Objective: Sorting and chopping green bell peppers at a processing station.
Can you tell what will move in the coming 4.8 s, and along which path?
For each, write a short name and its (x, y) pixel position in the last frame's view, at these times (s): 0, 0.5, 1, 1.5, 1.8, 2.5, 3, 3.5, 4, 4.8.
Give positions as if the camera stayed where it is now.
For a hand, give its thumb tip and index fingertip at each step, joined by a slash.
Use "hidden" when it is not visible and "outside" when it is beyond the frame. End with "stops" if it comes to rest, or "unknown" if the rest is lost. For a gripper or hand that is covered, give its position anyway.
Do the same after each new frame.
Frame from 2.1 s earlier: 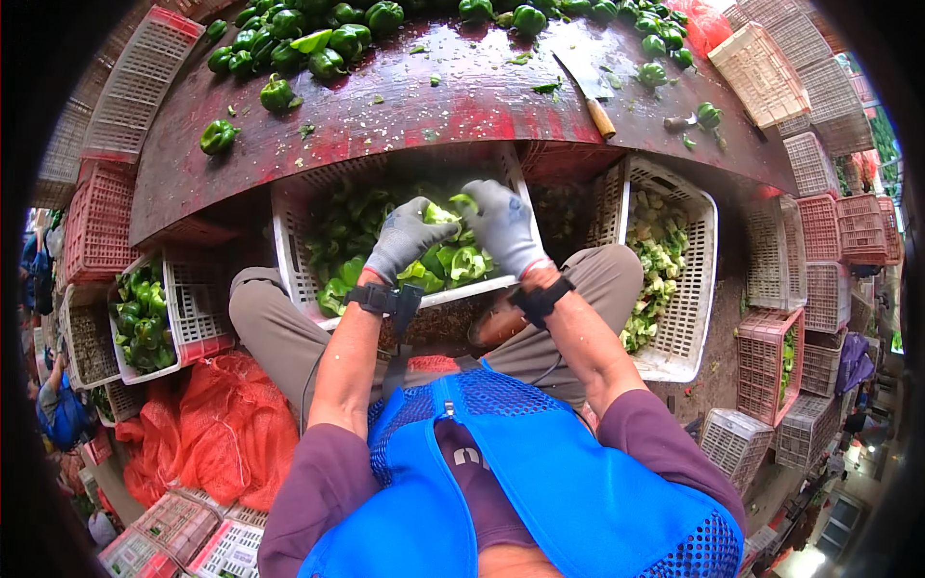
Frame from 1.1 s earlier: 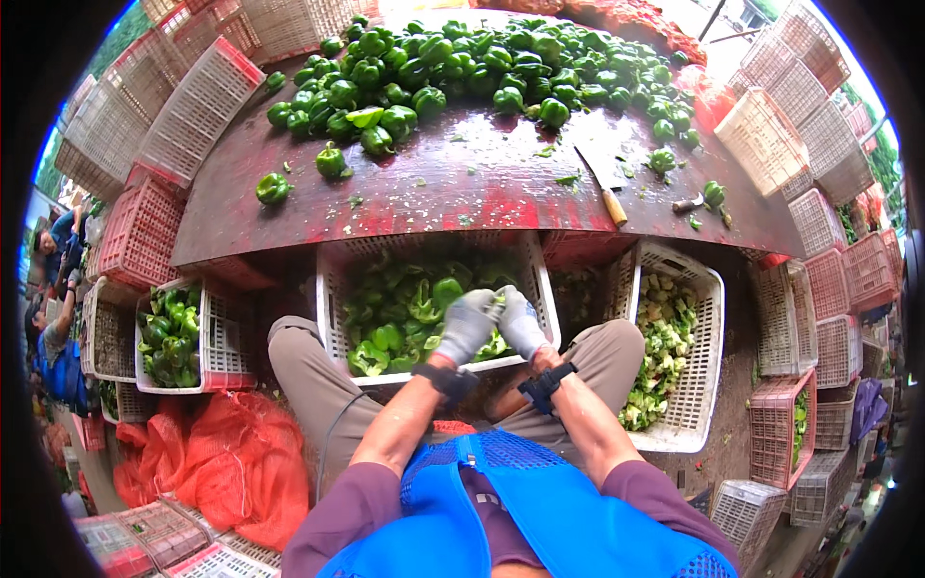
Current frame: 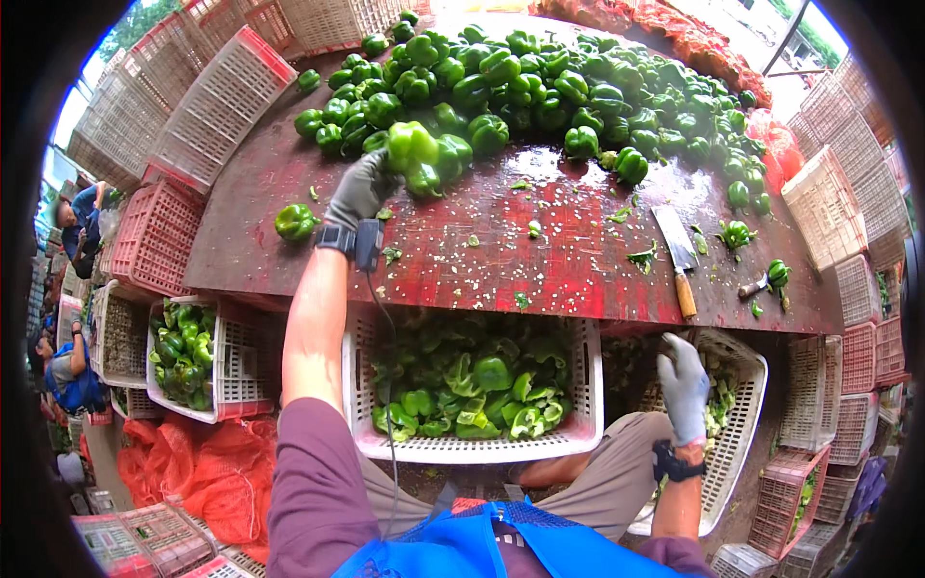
light green bell pepper piece: (410, 146) (532, 370) (538, 442) (496, 379) hidden hidden hidden hidden hidden hidden
green bell pepper with stem: (358, 199) (358, 199) (358, 199) (358, 199) (358, 199) (536, 308) (592, 384) (589, 366) (577, 374) (556, 371)
left hand: (385, 153)/(402, 146) (506, 307)/(528, 297) (517, 353)/(530, 332) (518, 350)/(495, 319) (426, 249)/(405, 228) (532, 310)/(524, 289) (596, 391)/(587, 373) (599, 368)/(588, 365) (575, 387)/(571, 391) (566, 389)/(557, 362)
right hand: (665, 358)/(670, 335) (529, 352)/(542, 320) (518, 406)/(534, 364) (613, 393)/(625, 380) (700, 417)/(719, 400) (610, 319)/(599, 303) (605, 371)/(602, 373) (604, 345)/(603, 358) (593, 343)/(584, 355) (566, 344)/(557, 357)

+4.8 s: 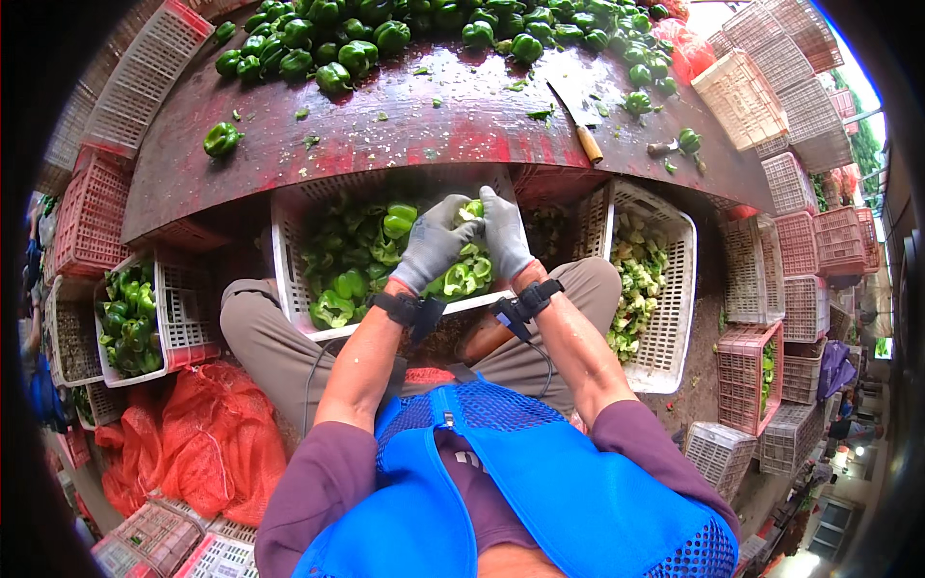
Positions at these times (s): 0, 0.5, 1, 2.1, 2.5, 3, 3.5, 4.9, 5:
green bell pepper with stem: (471, 212) (437, 169) hidden hidden hidden hidden hidden hidden hidden
green bell pepper: (332, 78) (332, 78) (332, 78) (332, 78) (332, 78) (332, 78) (332, 78) (350, 52) (357, 53)
green bell pepper: hidden hidden hidden (524, 234) (504, 231) (501, 225) (474, 214) hidden hidden
left hand: (482, 220)/(470, 201) (426, 156)/(432, 163) (507, 185)/(498, 168) (530, 252)/(520, 216) (510, 236)/(506, 236) (512, 227)/(500, 225) (466, 218)/(462, 195) (386, 55)/(357, 35) (377, 60)/(350, 41)
right hand: (478, 191)/(472, 209) (472, 225)/(475, 240) (500, 211)/(505, 208) (536, 217)/(532, 219) (513, 213)/(516, 224) (529, 200)/(520, 213) (513, 179)/(503, 190) (561, 219)/(561, 204) (549, 224)/(548, 209)

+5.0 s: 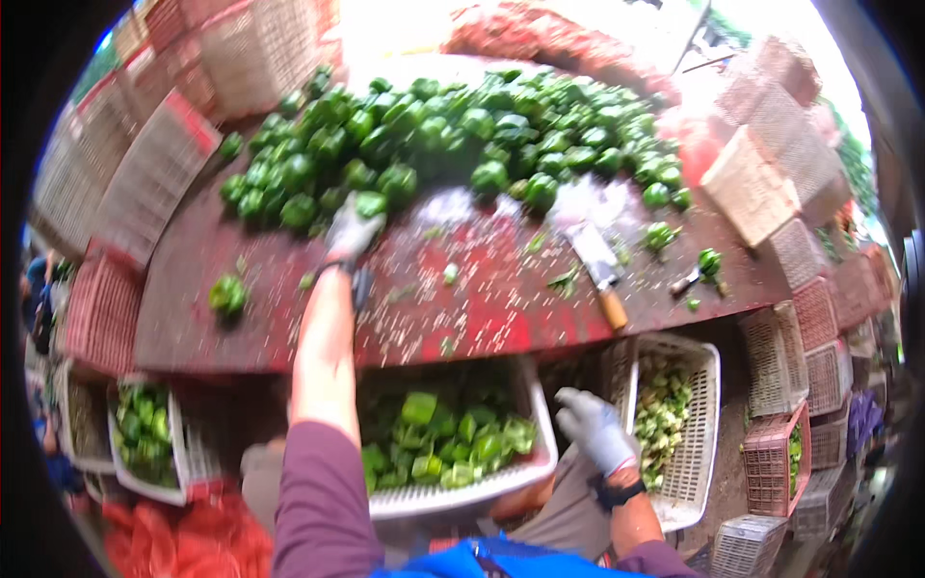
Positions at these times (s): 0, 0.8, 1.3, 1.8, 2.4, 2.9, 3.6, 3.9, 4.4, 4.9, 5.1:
green bell pepper: (370, 205) (546, 428) (553, 410) (525, 419) (530, 437) (504, 468) (525, 445) hidden hidden hidden hidden
green bell pepper: (397, 182) (397, 182) (397, 182) (397, 182) (397, 182) (397, 182) (397, 182) (397, 182) (402, 180) (523, 338) (550, 409)
left hand: (392, 213)/(363, 186) (540, 432)/(537, 400) (546, 416)/(545, 391) (507, 411)/(510, 383) (507, 442)/(513, 406) (493, 460)/(491, 439) (525, 438)/(510, 385) (465, 371)/(457, 342) (409, 197)/(394, 160) (524, 340)/(516, 309) (556, 412)/(545, 395)
right hand: (576, 408)/(575, 391) (544, 398)/(542, 402) (561, 380)/(553, 388) (551, 365)/(544, 385) (555, 368)/(525, 368) (516, 399)/(495, 405) (526, 412)/(518, 392) (658, 402)/(673, 385) (615, 372)/(617, 355) (566, 343)/(564, 325) (559, 390)/(556, 384)

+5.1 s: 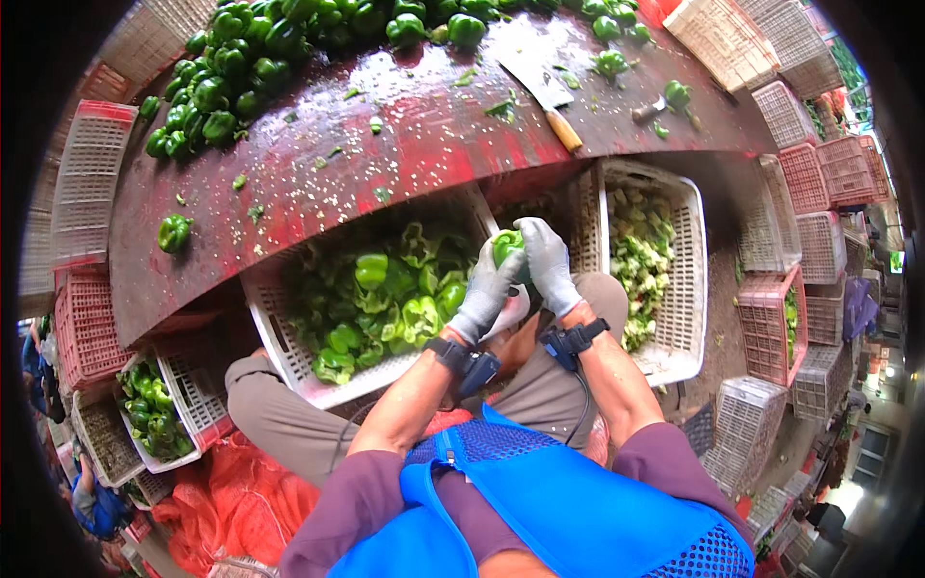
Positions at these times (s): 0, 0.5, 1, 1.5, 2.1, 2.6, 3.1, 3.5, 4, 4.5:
green bell pepper: (509, 250) (496, 244) (481, 260) (466, 256) (417, 273) (614, 270) hidden hidden hidden hidden
green bell pepper: (406, 29) (406, 29) (406, 29) (406, 29) (406, 29) (406, 29) (406, 29) (406, 29) (397, 36) (433, 136)
left hand: (519, 254)/(507, 238) (508, 249)/(497, 247) (500, 263)/(488, 254) (431, 262)/(407, 222) (405, 244)/(419, 247) (547, 274)/(526, 216) (436, 256)/(430, 238) (423, 273)/(423, 264) (398, 221)/(393, 197) (405, 215)/(403, 203)
right hand: (518, 228)/(515, 224) (512, 220)/(512, 234) (504, 226)/(501, 237) (473, 211)/(455, 228) (426, 253)/(426, 255) (506, 243)/(501, 217) (507, 228)/(496, 220) (476, 228)/(469, 210) (397, 30)/(414, 14) (431, 154)/(430, 115)

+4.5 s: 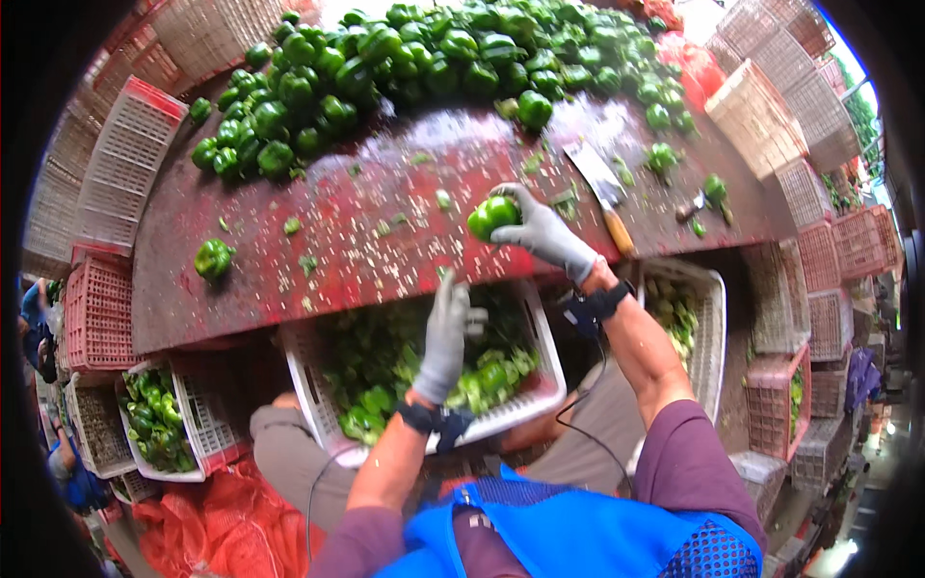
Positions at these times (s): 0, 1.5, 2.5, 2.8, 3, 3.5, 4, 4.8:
green bell pepper: (494, 218) (489, 355) (485, 362) (491, 370) (481, 356) (624, 315) hidden hidden
left hand: (460, 294)/(454, 278) (466, 345)/(487, 333) (463, 337)/(476, 331) (477, 339)/(496, 345) (462, 334)/(467, 327) (473, 332)/(457, 311) (380, 255)/(364, 235) (381, 264)/(362, 239)
right hand: (489, 235)/(490, 193) (539, 294)/(529, 289) (489, 366)/(487, 340) (491, 375)/(489, 354) (477, 361)/(481, 347) (619, 312)/(616, 297) (570, 179)/(573, 153) (287, 67)/(289, 52)

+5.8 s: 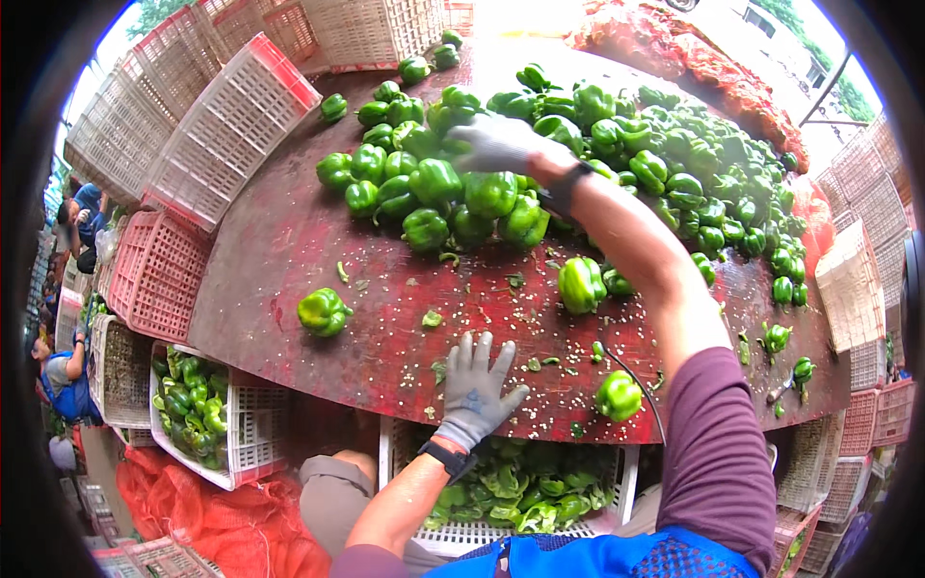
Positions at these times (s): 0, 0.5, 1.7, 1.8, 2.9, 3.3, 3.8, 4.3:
large green bell pepper: (490, 192) (490, 192) (634, 482) (646, 520) (640, 519) (641, 496) (624, 525) (569, 542)
green bell pepper: (581, 283) (696, 339) stops
green bell pepper: (425, 228) (419, 280) stops
green bell pepper: (471, 225) (534, 312) (546, 342) stops
left hand: (522, 388)/(508, 344) (520, 381)/(498, 336) (580, 430)/(597, 399) (609, 467)/(634, 445) (623, 482)/(612, 467) (621, 461)/(620, 457) (629, 501)/(610, 455) (563, 516)/(581, 483)
right hand: (453, 167)/(454, 148) (455, 256)/(465, 241) (657, 455)/(628, 405) (663, 471)/(640, 436) (641, 489)/(635, 486) (655, 455)/(642, 461) (658, 471)/(642, 467) (662, 469)/(639, 464)

